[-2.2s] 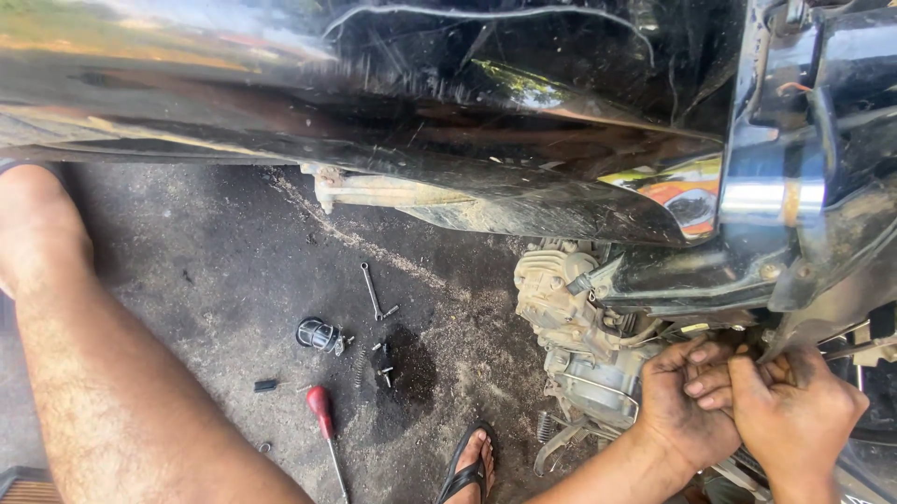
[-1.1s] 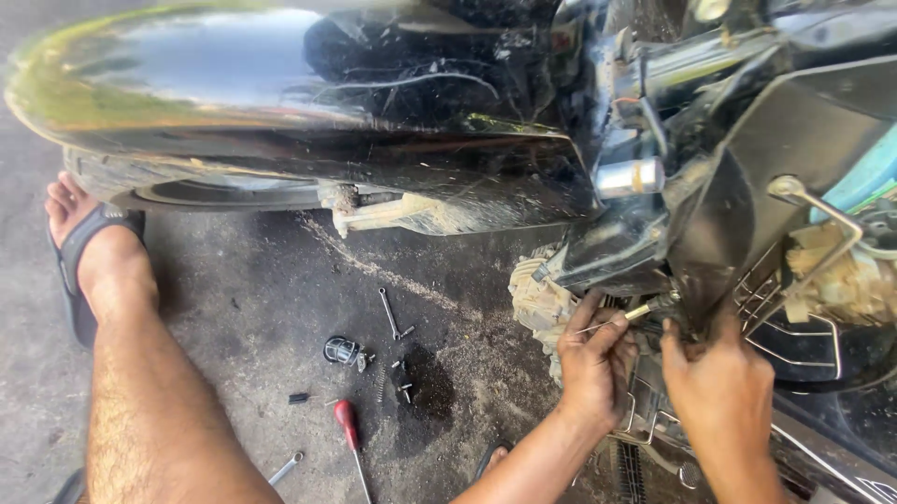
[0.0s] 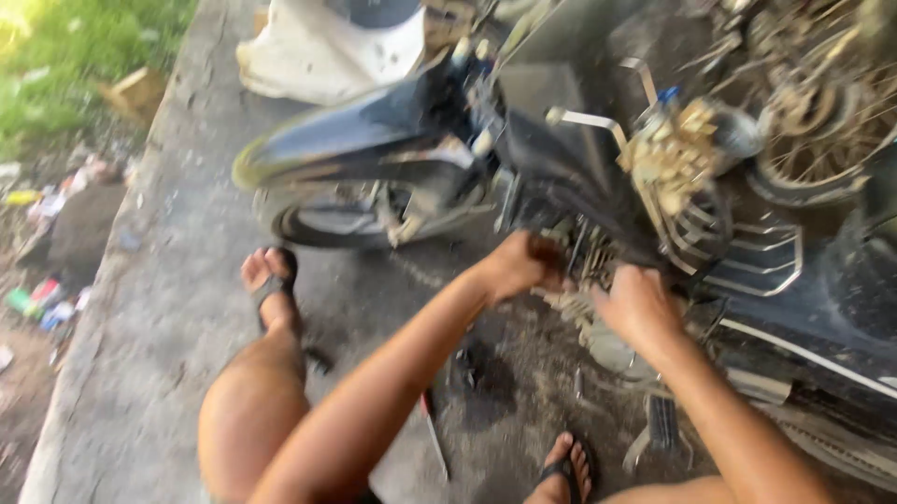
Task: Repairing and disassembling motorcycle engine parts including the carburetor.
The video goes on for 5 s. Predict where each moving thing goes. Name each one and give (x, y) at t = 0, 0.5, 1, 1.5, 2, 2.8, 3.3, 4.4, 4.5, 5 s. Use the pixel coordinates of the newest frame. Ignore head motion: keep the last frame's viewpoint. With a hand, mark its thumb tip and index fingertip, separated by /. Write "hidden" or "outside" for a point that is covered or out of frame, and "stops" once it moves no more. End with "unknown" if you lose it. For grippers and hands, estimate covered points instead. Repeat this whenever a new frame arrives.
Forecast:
black carburetor control cable: (577, 249) (592, 217) (584, 209) (591, 210) (592, 211) (592, 209) (590, 208) (585, 222) (583, 221) (574, 232)
small black cable fitting: hidden hidden hidden hidden hidden hidden hidden (513, 291) (531, 291) hidden
left hand: (565, 270)/(573, 257) (575, 255)/(581, 229) (562, 247)/(572, 221) (571, 249)/(580, 222) (571, 248)/(581, 223) (571, 247)/(582, 222) (569, 247)/(580, 222) (568, 262)/(565, 246) (563, 268)/(563, 245) (558, 294)/(558, 251)
right hand: (589, 285)/(609, 284) (507, 339)/(505, 341) (470, 331)/(468, 334) (475, 353)/(473, 354) (468, 366)/(463, 367) (474, 357)/(465, 356) (480, 337)/(467, 336) (537, 281)/(519, 266) (554, 283)/(544, 274) (578, 278)/(574, 253)

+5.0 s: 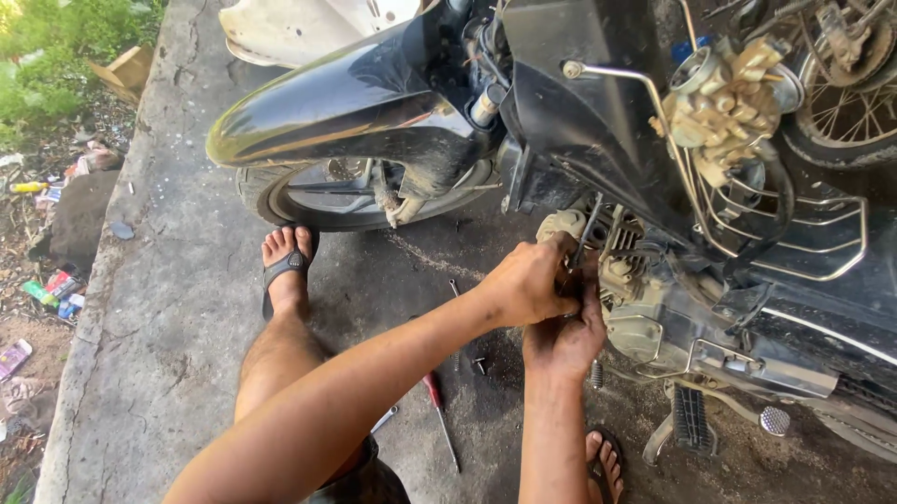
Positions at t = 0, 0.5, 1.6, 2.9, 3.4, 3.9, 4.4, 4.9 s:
black carburetor control cable: (586, 232) (592, 234) (663, 253) (602, 241) (594, 244) stops
small black cable fitting: hidden hidden (594, 326) (594, 300) (565, 305) (562, 309) (570, 293) (571, 295)
left hand: (572, 306)/(568, 255) (563, 293)/(572, 256) (658, 257)/(656, 240) (602, 268)/(596, 263) (591, 300)/(577, 269) (576, 294)/(569, 260) (590, 287)/(579, 266) (580, 287)/(577, 266)
right hand: (594, 283)/(588, 255) (585, 288)/(574, 277) (622, 307)/(614, 304) (603, 300)/(586, 307) (605, 299)/(587, 278) (587, 294)/(576, 284) (583, 295)/(570, 290) (579, 305)/(581, 290)

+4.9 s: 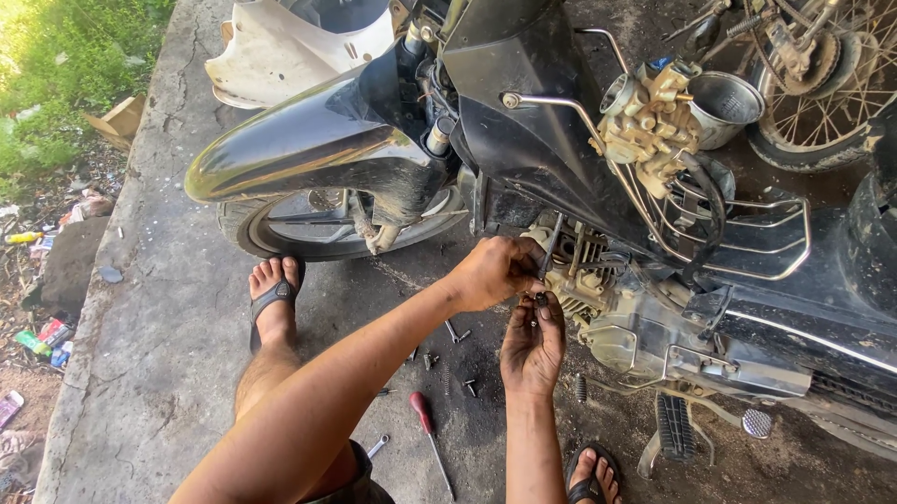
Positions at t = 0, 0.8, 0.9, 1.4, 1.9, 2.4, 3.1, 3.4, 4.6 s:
small black cable fitting: (538, 300) (538, 300) (537, 301) (543, 294) (542, 288) (547, 284) stops
left hand: (541, 290)/(538, 270) (545, 291)/(543, 270) (547, 291)/(544, 271) (552, 278)/(546, 271) (550, 277)/(545, 272) (552, 273)/(552, 280) (557, 269)/(559, 274) (569, 275)/(558, 280) (560, 259)/(556, 273)
right hand: (546, 309)/(548, 295) (539, 311)/(550, 302) (541, 311)/(548, 301) (546, 306)/(552, 300) (549, 298)/(552, 293) (554, 294)/(550, 292) stops

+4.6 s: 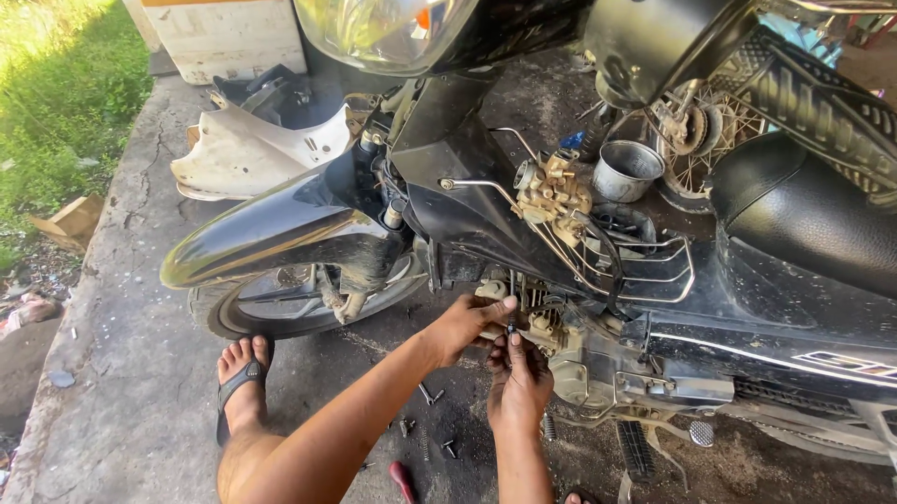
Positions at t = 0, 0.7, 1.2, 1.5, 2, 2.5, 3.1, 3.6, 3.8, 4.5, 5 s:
black carburetor control cable: (513, 284) (513, 294) (511, 295) (512, 296) (511, 307) (499, 289) (502, 289) stops
small black cable fitting: (512, 330) (510, 333) (513, 334) (514, 337) (514, 333) (495, 341) (507, 348) (504, 347) (507, 346) (508, 344) (512, 340)
left hand: (514, 304)/(514, 318) (515, 314)/(524, 324) (515, 319)/(513, 321) (519, 320)/(511, 321) (509, 323)/(507, 301) (489, 345)/(514, 334) (490, 341)/(516, 329) (492, 343)/(516, 330) stops
right hand: (517, 338)/(514, 332) (519, 337)/(510, 332) (520, 340)/(511, 337) (519, 344)/(511, 352) (520, 345)/(511, 347) (508, 361)/(504, 340) (520, 357)/(507, 361) (513, 355)/(512, 351) (515, 351)/(514, 348) (514, 351)/(518, 345) (521, 348)/(518, 340)

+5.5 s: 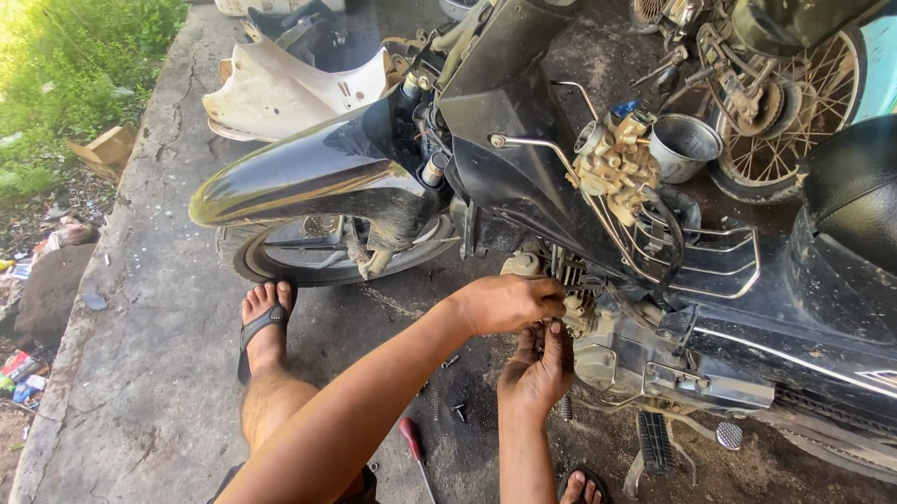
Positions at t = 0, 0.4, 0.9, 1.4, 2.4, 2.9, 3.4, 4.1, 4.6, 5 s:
left hand: (534, 319)/(563, 312) (538, 327)/(561, 314) (535, 324)/(562, 303) (535, 320)/(554, 307) (535, 331)/(558, 305) (538, 327)/(557, 302) (537, 330)/(554, 302) stops
right hand: (559, 327)/(558, 318) (558, 327)/(557, 319) (553, 327)/(554, 321) (554, 322)/(550, 317) (566, 327)/(555, 314) (553, 326)/(551, 316) (566, 323)/(553, 318) (603, 309)/(600, 280) (597, 260)/(584, 237) (683, 95)/(688, 104)

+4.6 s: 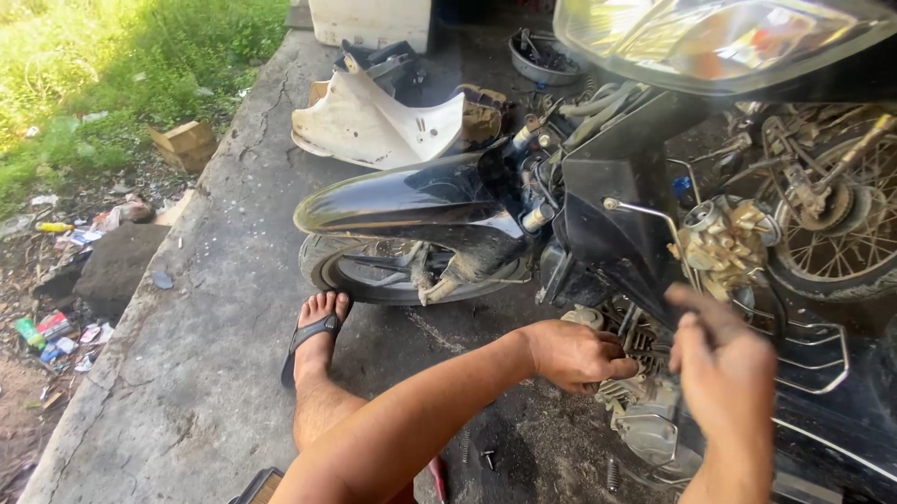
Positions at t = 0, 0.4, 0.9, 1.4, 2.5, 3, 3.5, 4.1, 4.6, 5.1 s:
left hand: (588, 387)/(637, 367) (592, 385)/(635, 367) (592, 385)/(630, 366) (598, 391)/(633, 375) (611, 396)/(630, 367) (612, 393)/(632, 362) (604, 389)/(631, 363) stops
right hand: (684, 323)/(672, 298) (798, 183)/(797, 191) (475, 207)/(456, 173) (653, 364)/(636, 352) (614, 389)/(607, 395) (613, 390)/(608, 396) (615, 393)/(604, 383) (609, 397)/(600, 387) (608, 396)/(598, 386) (611, 394)/(604, 381)

